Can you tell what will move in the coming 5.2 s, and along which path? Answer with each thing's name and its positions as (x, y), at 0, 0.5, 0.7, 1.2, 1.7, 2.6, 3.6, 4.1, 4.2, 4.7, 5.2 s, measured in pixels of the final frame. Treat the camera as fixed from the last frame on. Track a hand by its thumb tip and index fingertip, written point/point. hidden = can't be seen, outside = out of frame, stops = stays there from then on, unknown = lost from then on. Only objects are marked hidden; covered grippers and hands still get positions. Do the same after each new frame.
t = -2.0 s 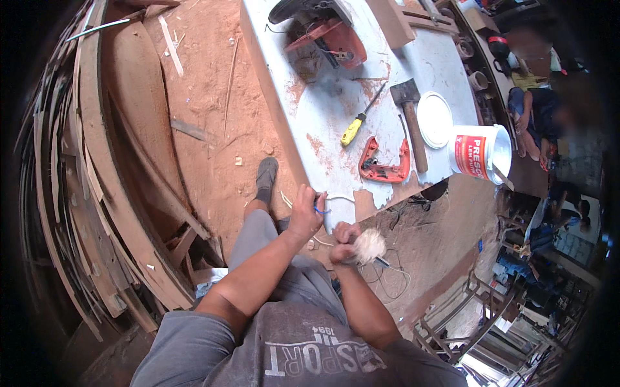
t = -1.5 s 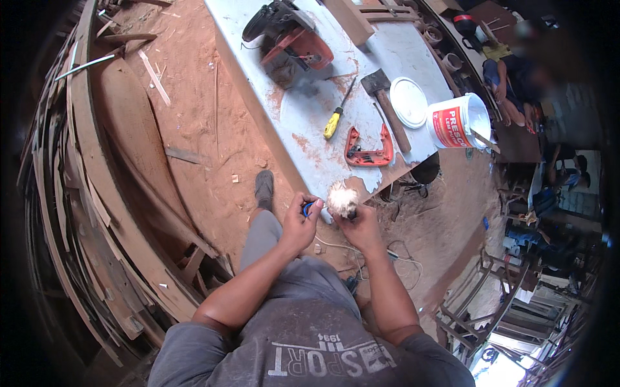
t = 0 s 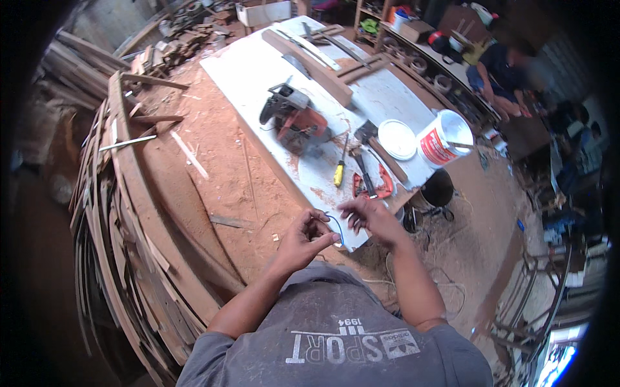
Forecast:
chisel with frayed wooden handle: (364, 172) (364, 172) (364, 172) (364, 172) (364, 172) (364, 172) (364, 172) (361, 163) (363, 163) (355, 224) (355, 249)
white electrical cable with blue wire end: (335, 228) (354, 217) (357, 214) (356, 220) (361, 223) (355, 237) (344, 236) (320, 206) (315, 203) (322, 192) (361, 196)
left hand: (335, 235)/(329, 222) (339, 218)/(341, 217) (345, 209)/(350, 207) (348, 216)/(353, 219) (359, 216)/(356, 222) (353, 234)/(346, 238) (334, 232)/(326, 238) (311, 204)/(318, 207) (307, 201)/(316, 201) (314, 190)/(320, 185) (346, 194)/(353, 189)
right hand: (352, 202)/(342, 203) (382, 212)/(369, 211) (384, 221)/(375, 219) (368, 216)/(372, 203) (369, 208)/(370, 217) (357, 244)/(356, 250) (352, 239)/(349, 255) (365, 166)/(364, 169) (366, 162)/(364, 167) (353, 229)/(364, 206) (359, 255)/(340, 238)

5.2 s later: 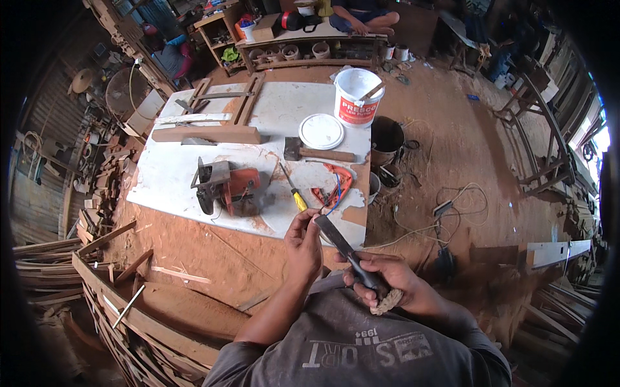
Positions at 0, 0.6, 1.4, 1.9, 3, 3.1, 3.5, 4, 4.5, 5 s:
chisel with frayed wooden handle: (356, 263) (342, 255) (352, 257) (349, 262) (356, 226) (362, 224) (443, 171) (370, 222) (365, 215) (410, 188)
white electrical cable with blue wire end: (327, 212) (319, 217) (319, 218) (310, 221) (336, 225) (339, 243) (335, 249) (341, 242) stops
left hand: (315, 220)/(317, 212) (304, 222)/(308, 216) (312, 229)/(311, 223) (308, 228)/(305, 225) (339, 244)/(335, 242) (341, 244)/(339, 243) (326, 252)/(325, 250) (343, 254)/(342, 249) (337, 242)/(339, 239) (327, 241)/(330, 243)
right hand: (364, 261)/(340, 260) (358, 254)/(331, 253) (369, 251)/(341, 255) (366, 260)/(338, 264) (340, 237)/(341, 235) (342, 234)/(342, 234) (441, 153)/(435, 171) (345, 242)/(345, 242) (341, 224)/(344, 231) (398, 176)/(397, 191)

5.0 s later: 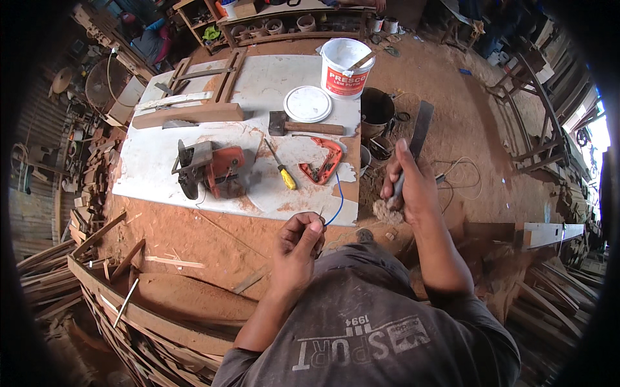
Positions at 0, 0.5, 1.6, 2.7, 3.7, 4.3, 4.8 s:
chisel with frayed wooden handle: (408, 163) (365, 193) (365, 190) (376, 191) (358, 172) (352, 174) (358, 214)
white electrical cable with blue wire end: (330, 220) (340, 222) (330, 220) (327, 210) (327, 206) (309, 199) (287, 199)
left hand: (317, 221)/(321, 223) (328, 220)/(334, 222) (317, 221)/(325, 212) (308, 206)/(312, 205) (323, 217)/(336, 219) (311, 209)/(316, 208) (288, 204)/(293, 202)
right hand: (393, 148)/(392, 164) (336, 213)/(339, 213) (337, 207)/(334, 201) (341, 205)/(339, 186) (325, 177)/(330, 180) (327, 178)/(328, 181) (356, 209)/(347, 194)

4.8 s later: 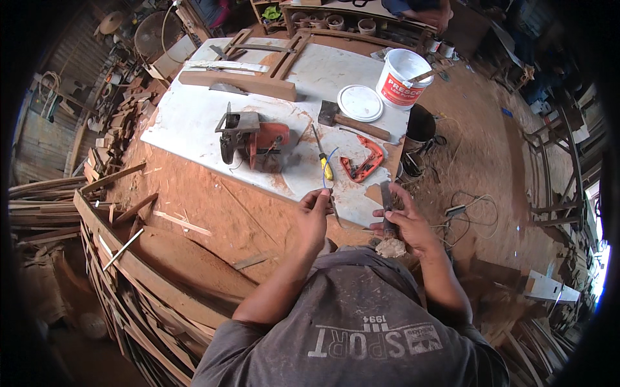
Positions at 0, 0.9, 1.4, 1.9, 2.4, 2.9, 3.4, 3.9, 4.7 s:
chisel with frayed wooden handle: (389, 219) (388, 200) (379, 201) (367, 166) (352, 171) (350, 180) (357, 193) (356, 189) (362, 186)
white electrical cable with blue wire end: (325, 187) (345, 202) (340, 200) (343, 200) stops
left hand: (325, 192)/(329, 192) (344, 199)/(345, 201) (343, 211)/(342, 201) (344, 215)/(343, 201) (345, 217)/(346, 202) (351, 213)/(346, 202) stops
right hand: (389, 213)/(383, 197) (379, 206)/(384, 212) (376, 205)/(381, 197) (358, 161)/(362, 174) (343, 166)/(347, 180) (337, 186)/(347, 188) (341, 199)/(350, 195) (341, 193)/(351, 192) (353, 187)/(359, 188)

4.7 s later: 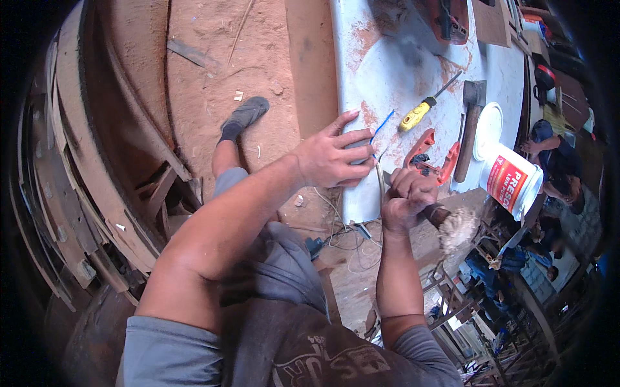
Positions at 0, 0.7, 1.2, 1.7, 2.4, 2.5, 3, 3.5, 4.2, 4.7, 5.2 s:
chisel with frayed wooden handle: (426, 208) (425, 193) (438, 202) (435, 183) (417, 190) (416, 194) (418, 200) (416, 208) (413, 204) (477, 302) (486, 335)
white electrical cable with blue wire end: (375, 158) (375, 158) (375, 158) (373, 158) (374, 157) (375, 158) (375, 159) (375, 158) (381, 192) (464, 292) (476, 324)
left hand: (357, 178)/(369, 164) (355, 179)/(367, 164) (354, 181)/(367, 165) (353, 183)/(371, 165) (356, 180)/(365, 165) (357, 180)/(367, 166) (357, 179)/(371, 165) (354, 179)/(371, 165) (379, 197)/(374, 185) (460, 300)/(455, 294) (481, 318)/(476, 315)
right hand: (429, 203)/(412, 191) (424, 179)/(408, 178) (442, 188)/(423, 187) (444, 168)/(419, 171) (401, 163)/(397, 172) (402, 166)/(398, 175) (408, 174)/(398, 181) (408, 182)/(399, 192) (384, 204)/(388, 194) (459, 309)/(467, 278) (485, 333)/(485, 316)

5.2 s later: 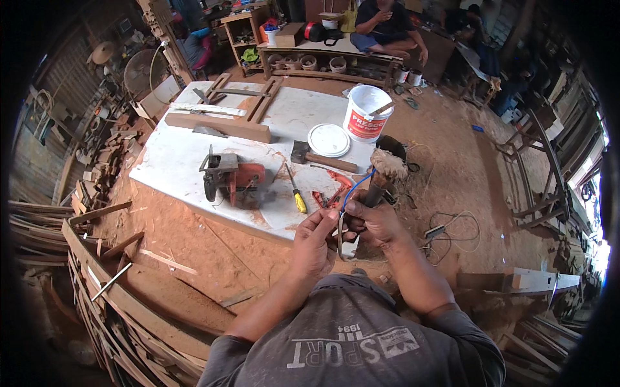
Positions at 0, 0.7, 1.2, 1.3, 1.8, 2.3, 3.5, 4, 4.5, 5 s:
chisel with frayed wooden handle: (374, 193) (368, 244) (371, 204) (368, 212) (362, 189) (365, 196) (357, 202) (355, 208) (351, 224) (359, 217)
white electrical cable with blue wire end: (342, 213) (341, 229) (343, 211) (341, 209) (334, 194) (336, 191) (326, 217) (326, 216) (325, 238) (341, 254)
left hand: (331, 214)/(340, 213) (335, 215)/(340, 220) (334, 205)/(342, 207) (334, 201)/(341, 205) (329, 187)/(335, 189) (330, 179)/(336, 186) (324, 203)/(321, 207) (332, 217)/(330, 219) (324, 239)/(324, 235) (334, 248)/(333, 242)
right hand: (348, 207)/(343, 205) (344, 234)/(345, 224) (349, 207)/(351, 205) (345, 210)/(350, 206) (338, 187)/(336, 186) (340, 189)/(344, 193) (333, 212)/(331, 206) (335, 213)/(335, 215) (333, 227)/(334, 230) (346, 211)/(347, 218)

